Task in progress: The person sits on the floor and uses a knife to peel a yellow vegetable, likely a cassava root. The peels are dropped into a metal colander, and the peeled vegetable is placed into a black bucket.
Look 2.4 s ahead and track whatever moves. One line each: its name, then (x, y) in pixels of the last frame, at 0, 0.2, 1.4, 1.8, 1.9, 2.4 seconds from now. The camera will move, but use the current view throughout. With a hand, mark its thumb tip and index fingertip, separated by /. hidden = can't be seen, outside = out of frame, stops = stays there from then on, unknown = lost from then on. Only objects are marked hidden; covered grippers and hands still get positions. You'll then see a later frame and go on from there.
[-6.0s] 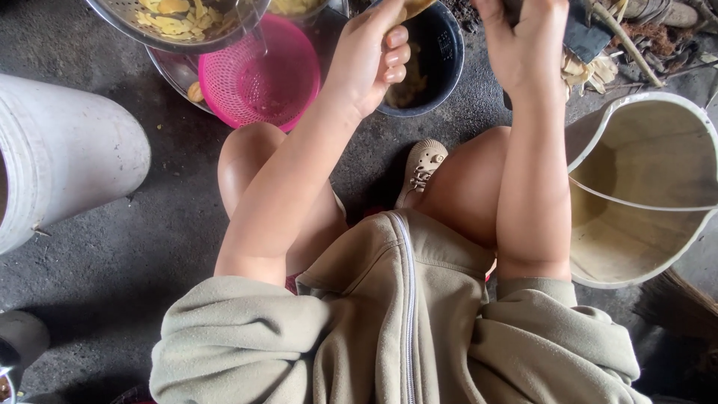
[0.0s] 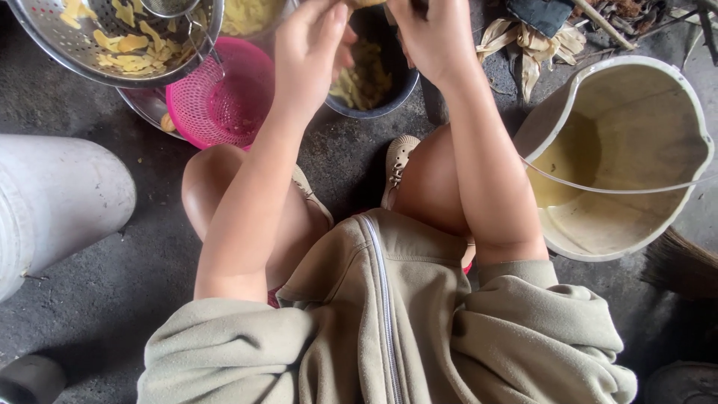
broad steel knife: (418, 7) (417, 5) (382, 5) outside outside outside
yellow root piece: (365, 3) (374, 3) (352, 67) (354, 72) (352, 73) hidden
left hand: (341, 8)/outside (341, 9)/outside (348, 66)/(351, 69) (355, 71)/(353, 64) (356, 72)/(354, 67) (352, 106)/(346, 71)
right hand: outside/(407, 27) outside (380, 19)/(406, 12) (363, 17)/(400, 30) (364, 18)/(397, 30) (370, 13)/(411, 31)

